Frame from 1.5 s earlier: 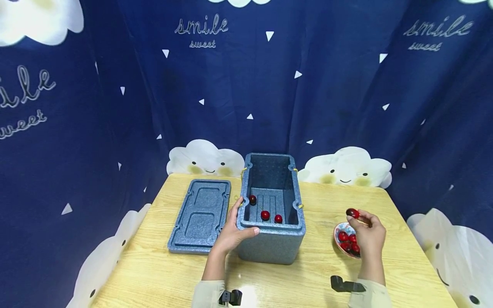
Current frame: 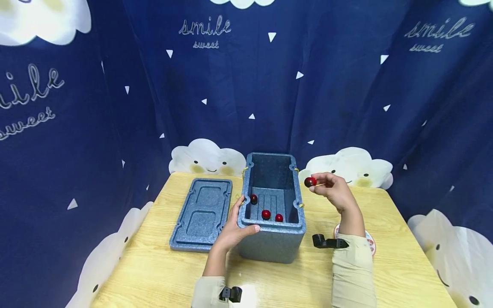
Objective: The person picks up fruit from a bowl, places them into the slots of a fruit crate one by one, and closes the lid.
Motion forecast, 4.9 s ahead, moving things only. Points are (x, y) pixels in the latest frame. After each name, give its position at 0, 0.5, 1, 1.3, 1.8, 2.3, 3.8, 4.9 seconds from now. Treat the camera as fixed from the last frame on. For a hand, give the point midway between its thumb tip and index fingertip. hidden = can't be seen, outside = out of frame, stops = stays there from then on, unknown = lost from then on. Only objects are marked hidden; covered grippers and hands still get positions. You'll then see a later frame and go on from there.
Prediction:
dark red cherry: (310, 182) (298, 179) (285, 187) (279, 191) (268, 198) (256, 206) stops
right hand: (313, 183) (302, 182) (288, 188) (282, 191) (283, 191) (304, 192) (348, 224) (355, 240)

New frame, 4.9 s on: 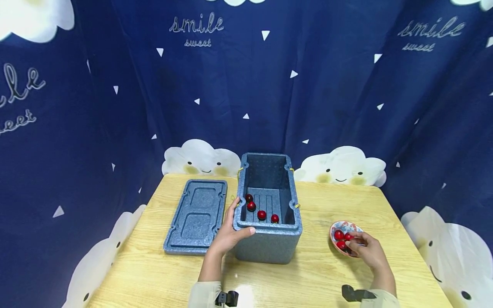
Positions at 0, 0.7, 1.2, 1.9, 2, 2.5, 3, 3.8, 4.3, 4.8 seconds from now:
dark red cherry: (339, 235) (339, 235) (337, 235) (337, 234) (337, 234) (337, 235) (346, 230) (348, 212) (338, 200) (327, 190)
right hand: (350, 239) (345, 235) (341, 234) (342, 230) (342, 231) (340, 234) (349, 229) (350, 210) (339, 198) (329, 189)

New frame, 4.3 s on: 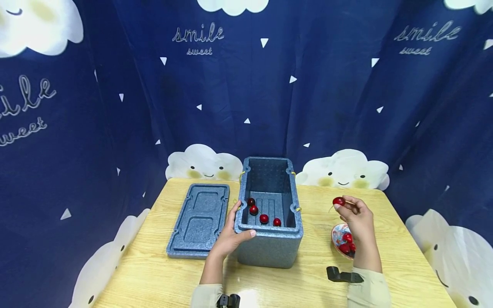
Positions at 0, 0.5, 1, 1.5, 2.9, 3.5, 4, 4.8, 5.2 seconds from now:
dark red cherry: (339, 202) (327, 192) (312, 188) (294, 186) (256, 217) stops
right hand: (340, 200) (330, 191) (315, 186) (297, 186) (278, 194) (313, 204) (334, 217) (346, 236) (343, 235)

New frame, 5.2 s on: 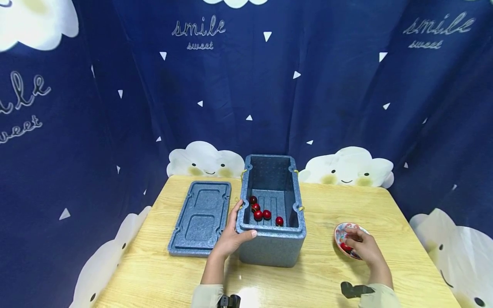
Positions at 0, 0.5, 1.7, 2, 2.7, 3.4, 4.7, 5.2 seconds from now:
dark red cherry: (346, 247) (341, 234) (348, 223) (343, 216) (321, 203) (302, 186) (271, 190) (253, 223)
right hand: (347, 235) (342, 235) (349, 223) (344, 215) (321, 203) (303, 187) (273, 191) (286, 188)

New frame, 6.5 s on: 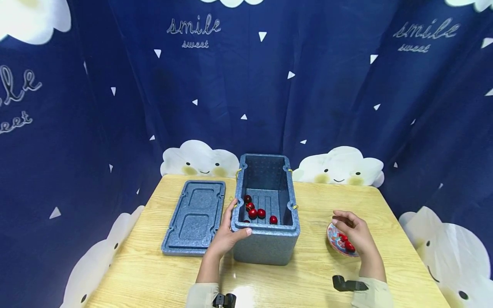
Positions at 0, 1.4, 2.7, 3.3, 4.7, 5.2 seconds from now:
bright red cherry: (344, 237) (344, 237) (337, 231) (342, 230) (315, 208) (302, 196)
right hand: (335, 217) (347, 224) (338, 230) (343, 229) (316, 207) (305, 195)

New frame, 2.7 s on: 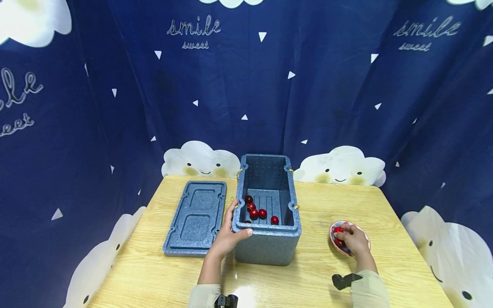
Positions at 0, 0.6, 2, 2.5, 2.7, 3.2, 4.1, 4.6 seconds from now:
bright red cherry: (338, 231) (343, 230) (316, 208) (303, 196) (299, 193) (287, 196) (275, 200) (263, 222)
right hand: (340, 230) (345, 229) (317, 207) (306, 195) (301, 193) (288, 195) (277, 200) (286, 198)

